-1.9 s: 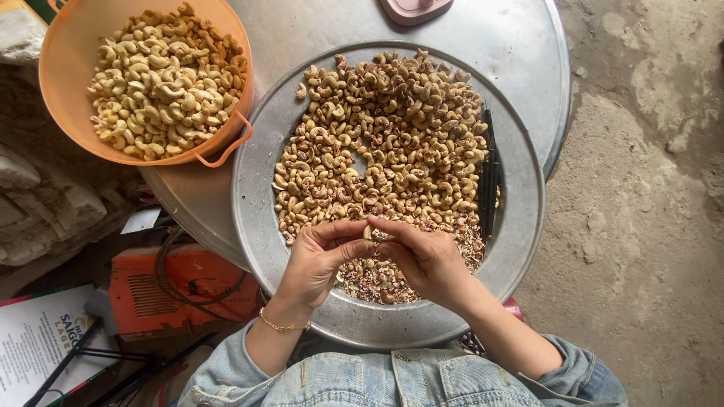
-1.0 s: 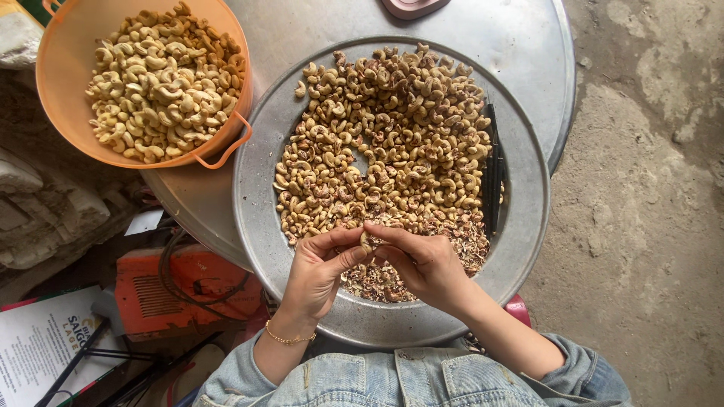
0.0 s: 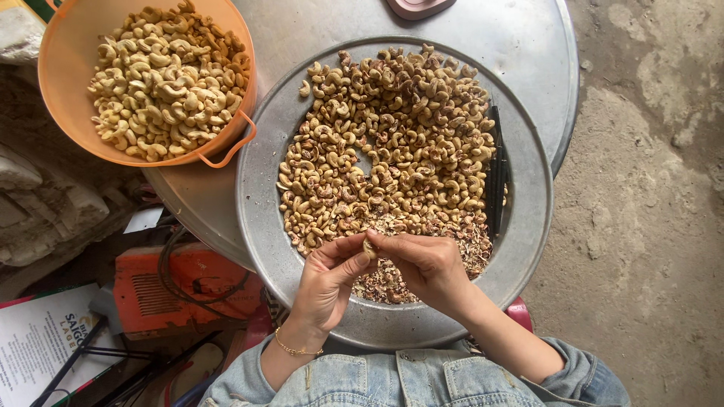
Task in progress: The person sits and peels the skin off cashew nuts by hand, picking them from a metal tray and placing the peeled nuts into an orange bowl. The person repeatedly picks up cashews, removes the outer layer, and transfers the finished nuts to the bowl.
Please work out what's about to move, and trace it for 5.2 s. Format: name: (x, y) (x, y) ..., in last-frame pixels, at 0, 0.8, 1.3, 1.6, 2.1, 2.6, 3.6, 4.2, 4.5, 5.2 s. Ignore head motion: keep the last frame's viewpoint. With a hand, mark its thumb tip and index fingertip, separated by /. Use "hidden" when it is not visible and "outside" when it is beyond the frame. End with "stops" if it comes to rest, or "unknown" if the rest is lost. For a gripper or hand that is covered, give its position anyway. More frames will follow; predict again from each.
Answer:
right hand: (384, 247)/(365, 241) (384, 257)/(364, 240) (385, 255)/(365, 241) (392, 247)/(377, 226) (387, 254)/(367, 231) stops

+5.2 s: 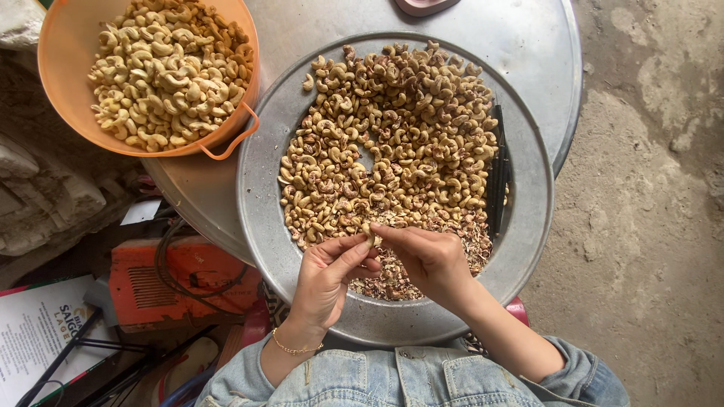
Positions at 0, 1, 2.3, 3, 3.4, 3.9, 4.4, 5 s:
cashew nut: (370, 233) (371, 234) (371, 236) (372, 239) (372, 241) (368, 233) (312, 185) hidden
left hand: (367, 245)/(371, 236) (369, 245)/(373, 238) (368, 247)/(373, 238) (368, 249)/(375, 241) (369, 248)/(374, 241) (363, 243)/(368, 235) (301, 197)/(305, 193) (427, 178)/(431, 169)
right hand: (390, 240)/(370, 229) (387, 238)/(369, 224) (389, 244)/(371, 226) (387, 243)/(370, 228) (387, 243)/(368, 233) (390, 245)/(373, 223) (396, 241)/(375, 228) (415, 265)/(400, 261)

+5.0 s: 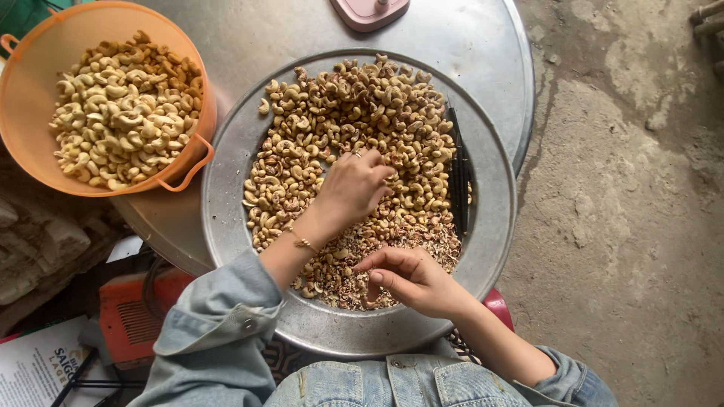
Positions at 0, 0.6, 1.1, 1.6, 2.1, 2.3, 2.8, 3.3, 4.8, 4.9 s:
cashew nut: hidden hidden hidden hidden hidden hidden (344, 175) (340, 234) (338, 241) (337, 240)
left hand: (385, 186)/(388, 177) (394, 182)/(401, 180) (379, 168)/(375, 168) (345, 175)/(353, 166) (354, 186)/(360, 174) (382, 188)/(387, 193) (340, 184)/(349, 179) (340, 245)/(340, 223) (347, 252)/(342, 232) (346, 251)/(339, 232)
right hand: (370, 274)/(355, 272) (376, 271)/(363, 269) (387, 270)/(372, 267) (385, 269)/(370, 266) (380, 270)/(367, 267) (379, 270)/(365, 268) (391, 241)/(377, 217) (358, 247)/(341, 220) (352, 249)/(332, 225) (351, 247)/(330, 229)

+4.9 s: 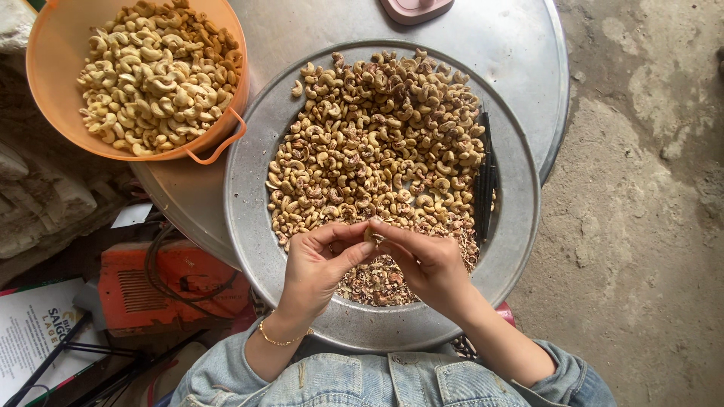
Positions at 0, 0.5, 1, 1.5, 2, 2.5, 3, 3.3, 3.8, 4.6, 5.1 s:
cashew nut: (369, 234) (366, 237) (368, 232) (368, 236) (366, 235) (364, 237) (362, 230) (361, 231) (362, 241) (364, 246) (358, 250)
left hand: (376, 247)/(370, 226) (370, 246)/(366, 226) (367, 247)/(366, 227) (365, 248)/(365, 230) (366, 246)/(366, 225) (365, 244)/(367, 224) (356, 237)/(365, 226) (358, 240)/(363, 221) (361, 248)/(361, 232) (366, 255)/(363, 231) (362, 257)/(365, 237)
right hand: (384, 242)/(366, 222) (383, 248)/(366, 224) (388, 240)/(370, 220) (382, 245)/(368, 218) (386, 241)/(357, 240) (381, 245)/(365, 218) (375, 244)/(360, 212) (376, 248)/(361, 214) (376, 246)/(355, 234) (381, 252)/(362, 231) (381, 244)/(358, 241)

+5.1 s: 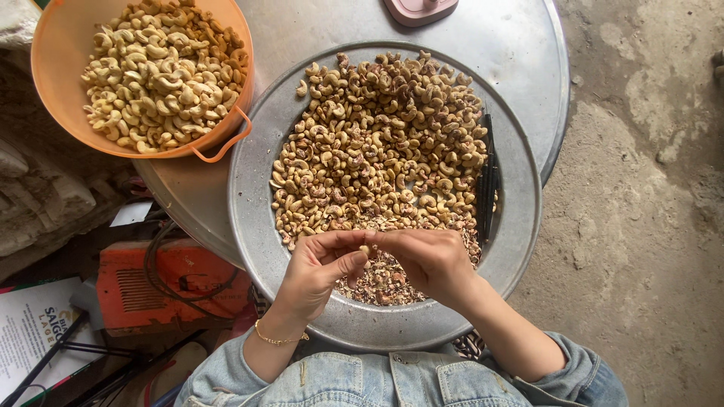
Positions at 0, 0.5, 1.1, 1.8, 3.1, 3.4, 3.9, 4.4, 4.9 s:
cashew nut: hidden hidden hidden hidden hidden hidden (397, 212) (378, 226) (374, 232)
left hand: (367, 255)/(370, 236) (365, 250)/(362, 219) (370, 254)/(364, 224) (371, 256)/(371, 228) (382, 159)/(390, 167) (379, 162)/(389, 169) (395, 221)/(403, 200) (371, 232)/(376, 214) (368, 240)/(368, 225)
right hand: (388, 242)/(365, 239) (384, 252)/(368, 231) (384, 247)/(366, 234) (391, 249)/(373, 227) (439, 230)/(427, 212) (438, 227)/(426, 210) (416, 231)/(407, 201) (404, 243)/(390, 214) (391, 249)/(378, 218)

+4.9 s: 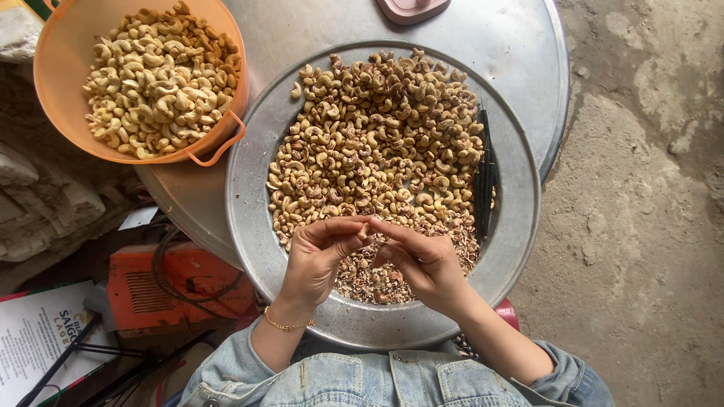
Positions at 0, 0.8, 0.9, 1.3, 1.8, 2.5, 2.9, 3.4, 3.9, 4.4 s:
left hand: (361, 239)/(360, 224) (363, 252)/(359, 219) (363, 253)/(359, 219) (362, 249)/(354, 218) (352, 240)/(356, 219) (355, 248)/(358, 225) (354, 247)/(355, 224) (359, 251)/(356, 227) (352, 243)/(352, 221) (358, 244)/(354, 222)
right hand: (382, 248)/(367, 217) (378, 253)/(361, 223) (377, 252)/(359, 224) (373, 245)/(357, 224) (379, 249)/(362, 219) (376, 248)/(359, 229) stops

